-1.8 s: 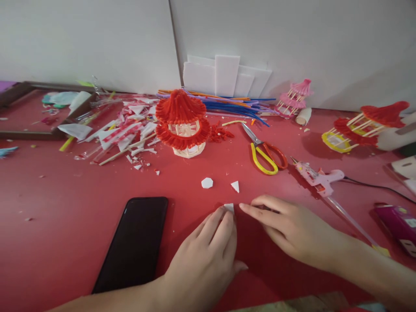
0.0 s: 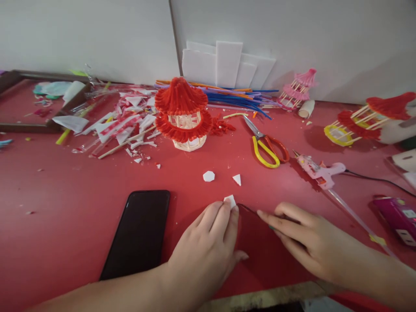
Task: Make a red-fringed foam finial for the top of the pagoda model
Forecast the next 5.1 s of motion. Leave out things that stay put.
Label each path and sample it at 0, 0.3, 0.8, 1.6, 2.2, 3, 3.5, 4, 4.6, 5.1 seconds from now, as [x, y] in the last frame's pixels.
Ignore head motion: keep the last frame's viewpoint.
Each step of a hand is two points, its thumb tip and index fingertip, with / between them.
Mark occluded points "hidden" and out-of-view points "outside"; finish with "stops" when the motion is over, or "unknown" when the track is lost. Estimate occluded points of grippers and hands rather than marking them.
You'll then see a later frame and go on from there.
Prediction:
black and green utility knife: [273, 226] [273, 218] [274, 213] [278, 220] [273, 227] [268, 220] [278, 233] [275, 226] [275, 224] [276, 229]
right hand: [282, 233]/[255, 214] [275, 221]/[249, 205] [273, 219]/[246, 204] [281, 227]/[252, 211] [270, 228]/[246, 208] [270, 228]/[244, 213] [281, 238]/[255, 213] [274, 234]/[248, 213] [273, 233]/[247, 214] [279, 242]/[248, 222]

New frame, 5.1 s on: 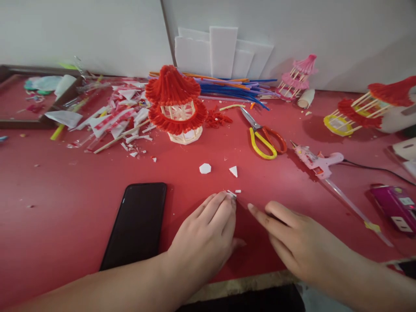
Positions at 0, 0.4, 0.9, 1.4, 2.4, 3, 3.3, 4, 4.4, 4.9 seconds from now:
black and green utility knife: [270, 218] [272, 217] [268, 212] [267, 212] [271, 216] [265, 222] [267, 220] [268, 215] [265, 207] [266, 198]
left hand: [238, 234]/[236, 202] [237, 237]/[236, 203] [237, 238]/[234, 207] [236, 238]/[235, 205] [224, 201]/[228, 200] [220, 207]/[228, 202] [222, 211]/[222, 216] [219, 203]/[228, 196] [225, 218]/[230, 206] [223, 220]/[230, 205]
right hand: [273, 230]/[243, 212] [273, 225]/[246, 204] [268, 223]/[241, 205] [266, 223]/[240, 204] [271, 220]/[248, 197] [266, 225]/[243, 202] [268, 222]/[245, 200] [269, 221]/[247, 197] [262, 217]/[238, 197] [262, 206]/[235, 193]

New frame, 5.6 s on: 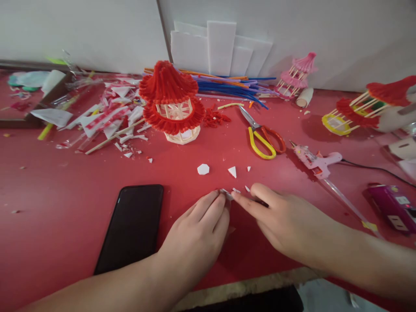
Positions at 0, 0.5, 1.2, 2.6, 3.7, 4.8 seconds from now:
black and green utility knife: [261, 203] [273, 208] [267, 208] [267, 229] [264, 212] [267, 223]
right hand: [265, 214]/[235, 195] [273, 221]/[243, 202] [261, 218]/[237, 200] [267, 230]/[244, 202] [263, 218]/[237, 201] [265, 224]/[240, 203]

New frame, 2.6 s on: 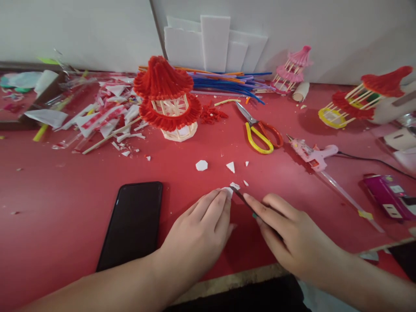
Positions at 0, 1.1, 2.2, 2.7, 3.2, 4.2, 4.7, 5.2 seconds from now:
black and green utility knife: [265, 221] [262, 205] [265, 216] [265, 221] [269, 222] [257, 222] [262, 230] [282, 182]
left hand: [228, 218]/[232, 197] [223, 216]/[232, 200] [228, 218]/[232, 198] [229, 219]/[232, 196] [230, 218]/[232, 198] [226, 219]/[234, 198] [233, 218]/[235, 198] [224, 202]/[225, 199]
right hand: [265, 222]/[242, 196] [261, 211]/[235, 196] [263, 216]/[239, 197] [266, 223]/[242, 203] [269, 224]/[247, 197] [264, 242]/[236, 213] [273, 241]/[247, 210] [272, 181]/[261, 171]

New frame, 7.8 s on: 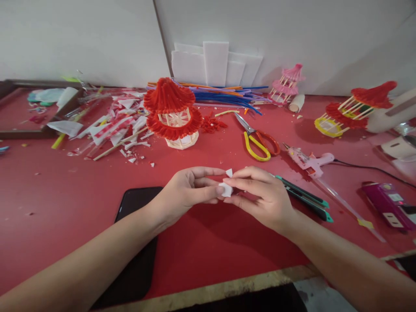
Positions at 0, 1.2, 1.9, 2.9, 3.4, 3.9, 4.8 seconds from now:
white foam piece with trimmed corners: [226, 190] hidden [157, 76] [159, 78] [159, 76] [162, 79] [216, 165]
white foam octagon: [224, 191] hidden [156, 77] [158, 79] [158, 77] [161, 80] [217, 167]
right hand: [227, 197]/[220, 183] [236, 185]/[229, 175] [234, 186]/[227, 175] [234, 186]/[225, 176] [233, 186]/[225, 177] [237, 182]/[229, 172] [266, 183]/[255, 170]

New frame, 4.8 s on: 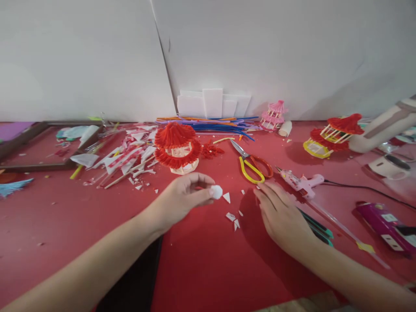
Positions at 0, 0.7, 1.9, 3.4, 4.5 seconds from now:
white foam piece with trimmed corners: [216, 192] [210, 195] [209, 193] [224, 225] [222, 243]
white foam octagon: [216, 193] [210, 197] [209, 194] [226, 227] [223, 245]
left hand: [221, 191]/[214, 187] [212, 193]/[211, 190] [210, 192]/[211, 186] [224, 221]/[230, 214] [224, 243]/[233, 244]
right hand: [265, 206]/[253, 193] [260, 188]/[259, 194] [254, 199]/[245, 192] [202, 209]/[197, 193] [182, 178]/[177, 185]

